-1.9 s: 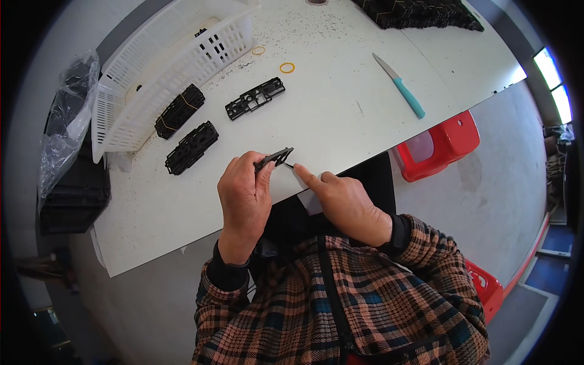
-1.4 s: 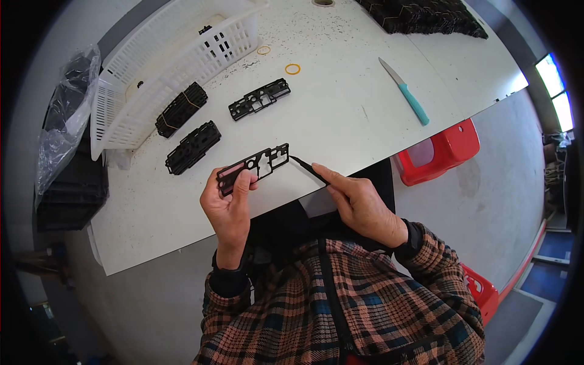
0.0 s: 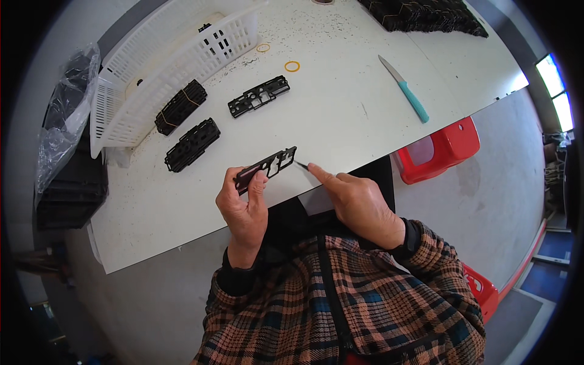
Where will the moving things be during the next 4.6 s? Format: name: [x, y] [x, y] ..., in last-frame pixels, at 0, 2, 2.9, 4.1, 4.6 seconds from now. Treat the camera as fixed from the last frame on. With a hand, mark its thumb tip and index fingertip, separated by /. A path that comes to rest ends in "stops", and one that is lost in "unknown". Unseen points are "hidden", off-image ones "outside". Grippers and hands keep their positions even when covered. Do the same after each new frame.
black plastic frame with cutouts: [265, 169] [279, 163] [237, 165] [268, 172] [277, 162]
black craft knife: [308, 169] [301, 173] [326, 142] [344, 112] [344, 112]
left hand: [261, 171]/[257, 174] [279, 165]/[272, 164] [224, 168]/[225, 173] [245, 169]/[250, 166] [255, 170]/[254, 159]
right hand: [334, 191]/[314, 164] [335, 201]/[310, 172] [345, 159]/[330, 135] [318, 170]/[295, 146] [316, 148]/[302, 144]

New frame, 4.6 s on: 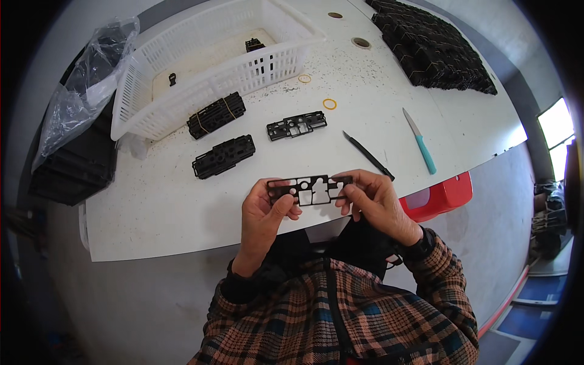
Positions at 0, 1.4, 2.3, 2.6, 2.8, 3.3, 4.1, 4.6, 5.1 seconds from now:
black plastic frame with cutouts: [309, 191] [315, 195] [317, 165] [309, 150] [301, 134] [292, 127] stops
left hand: [289, 194]/[287, 184] [317, 213]/[312, 181] [300, 187]/[295, 156] [293, 173]/[289, 141] [277, 159]/[272, 127] [269, 148]/[266, 121] [269, 144]/[264, 129] stops
right hand: [346, 185]/[333, 179] [346, 182]/[333, 176] [342, 174]/[328, 145] [335, 161]/[324, 135] [334, 141]/[327, 119] [319, 130]/[316, 117] stops

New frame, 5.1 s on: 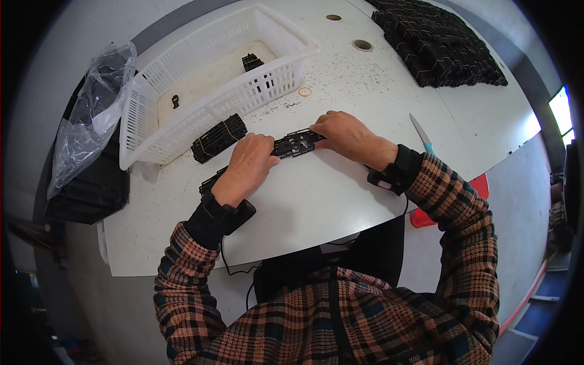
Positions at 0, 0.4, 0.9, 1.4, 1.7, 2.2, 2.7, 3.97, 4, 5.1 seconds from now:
left hand: [276, 159]/[267, 151] [275, 159]/[267, 148] [276, 159]/[269, 150] [288, 162]/[276, 142] [299, 158]/[288, 138] [300, 157]/[288, 139] [298, 154]/[288, 138] [277, 167]/[271, 141] stops

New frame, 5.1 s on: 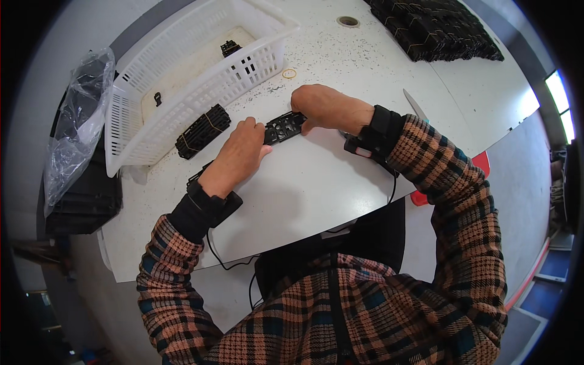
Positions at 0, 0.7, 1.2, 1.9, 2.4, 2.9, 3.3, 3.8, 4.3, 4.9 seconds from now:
black plastic frame with cutouts: [213, 173] [213, 173] [214, 173] [213, 175] [215, 175] [230, 193] [299, 213] [326, 202] [320, 211] [302, 204]
left hand: [267, 151]/[261, 131] [225, 167]/[217, 135] [214, 185]/[204, 159] [214, 187]/[200, 167] [216, 186]/[203, 175] [217, 186]/[218, 191] [282, 208]/[281, 206] [301, 221]/[286, 190] [306, 220]/[299, 192] [294, 213]/[292, 204]
right hand: [308, 131]/[304, 114] [309, 128]/[298, 108] [310, 128]/[295, 101] [314, 161]/[297, 120] [312, 210]/[297, 170] [312, 222]/[300, 185] [330, 192]/[320, 189] [363, 184]/[349, 188] [355, 191]/[341, 195] [379, 159]/[383, 149]

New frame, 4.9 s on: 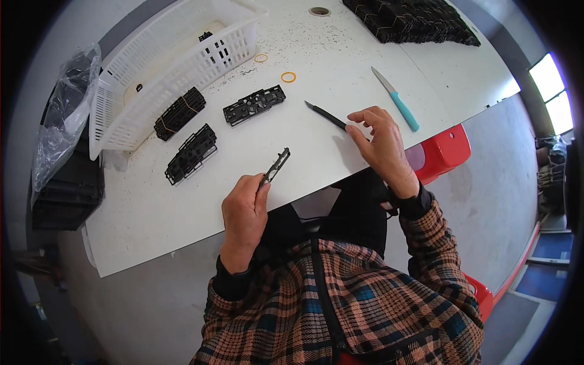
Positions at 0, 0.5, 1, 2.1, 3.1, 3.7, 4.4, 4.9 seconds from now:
black craft knife: [336, 120] [337, 123] [333, 153] [297, 156] [292, 155] [295, 154] [311, 159] [321, 151]
black plastic frame with cutouts: [272, 171] [268, 174] [267, 172] [272, 168] hidden [269, 165] [267, 163] [254, 165]
right hand: [349, 128]/[352, 119] [350, 131]/[352, 125] [344, 162]/[340, 160] [332, 176]/[304, 151] [327, 176]/[299, 147] [329, 175]/[302, 150] [328, 171]/[311, 148] [328, 160]/[320, 138]

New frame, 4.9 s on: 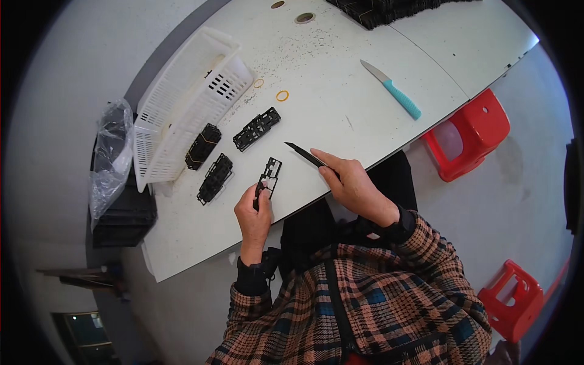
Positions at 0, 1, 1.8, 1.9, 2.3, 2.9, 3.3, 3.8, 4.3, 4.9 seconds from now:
black craft knife: [316, 162] [319, 156] [305, 170] [304, 168] [300, 164] [297, 163] [299, 163] [301, 171] [311, 154] [312, 151]
black plastic frame with cutouts: [266, 182] [267, 181] [277, 178] [279, 177] [281, 174] [278, 174] [279, 174] [272, 177] [277, 182] [289, 189]
left hand: [265, 191]/[264, 184] [265, 189]/[267, 182] [272, 189]/[271, 182] [273, 189]/[272, 181] [273, 189]/[272, 181] [272, 187]/[271, 179] [272, 187]/[271, 180] [268, 187]/[268, 181] [273, 191]/[276, 182] [293, 202]/[278, 177]
right hand: [323, 169]/[314, 148] [326, 164]/[319, 153] [333, 186]/[309, 167] [334, 184]/[308, 166] [334, 185]/[303, 162] [332, 181]/[302, 158] [332, 182]/[302, 159] [328, 181]/[305, 163] [307, 167]/[307, 164] [307, 164]/[314, 173]

